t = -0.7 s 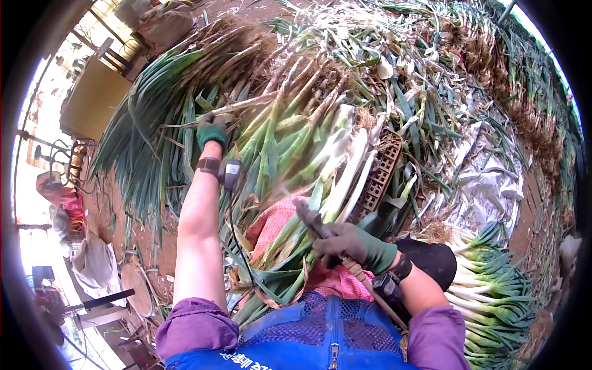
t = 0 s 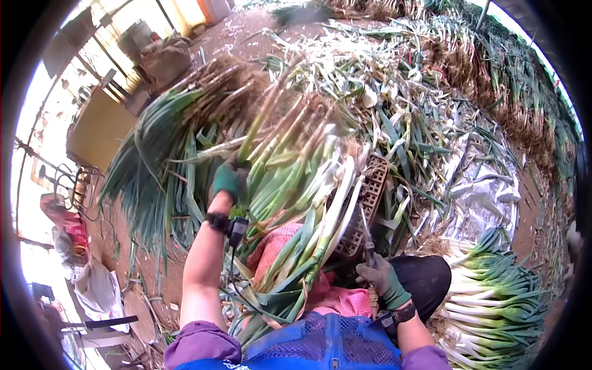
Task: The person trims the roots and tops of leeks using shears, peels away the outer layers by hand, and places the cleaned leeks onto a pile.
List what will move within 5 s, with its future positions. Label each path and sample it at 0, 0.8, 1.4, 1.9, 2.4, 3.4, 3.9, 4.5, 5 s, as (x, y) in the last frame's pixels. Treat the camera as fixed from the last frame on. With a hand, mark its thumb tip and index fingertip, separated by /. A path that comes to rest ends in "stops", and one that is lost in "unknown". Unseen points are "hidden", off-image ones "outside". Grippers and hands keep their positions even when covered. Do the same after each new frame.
air nozzle gun with hose: (369, 246) (350, 275) (345, 253) (352, 200) (347, 194) (348, 249) (365, 267) (361, 260) (361, 259)
long leek with green leaves: (250, 141) (309, 203) (310, 201) (313, 208) (315, 210) (298, 201) stops
long leek with green leaves: hidden hidden hidden hidden hidden (280, 172) (257, 164) (284, 169) (276, 164)
left hand: (247, 162)/(244, 151) (313, 220)/(304, 209) (308, 206)/(297, 218) (309, 212)/(302, 221) (319, 222)/(306, 233) (291, 190)/(285, 182) (248, 172)/(247, 173) (283, 191)/(273, 185) (276, 190)/(269, 176)
right hand: (358, 267)/(361, 258) (343, 299)/(348, 281) (335, 266)/(340, 260) (344, 211)/(343, 207) (340, 207)/(343, 198) (340, 272)/(348, 252) (353, 289)/(359, 269) (350, 276)/(356, 268) (350, 276)/(355, 269)

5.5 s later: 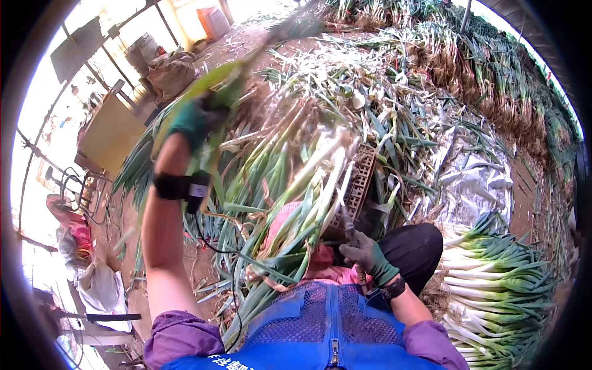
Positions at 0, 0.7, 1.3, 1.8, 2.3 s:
air nozzle gun with hose: (349, 227) (313, 229) (314, 194) (313, 186) (323, 184)
long leek with green leaves: (231, 88) (296, 189) (294, 189) (289, 194) (287, 206)
left hand: (229, 112)/(225, 103) (292, 205)/(285, 205) (296, 202)/(287, 203) (285, 216)/(283, 217) (281, 230)/(284, 225)
right hand: (343, 246)/(344, 241) (308, 247)/(315, 245) (308, 204)/(313, 206) (306, 190)/(316, 195) (310, 199)/(327, 200)

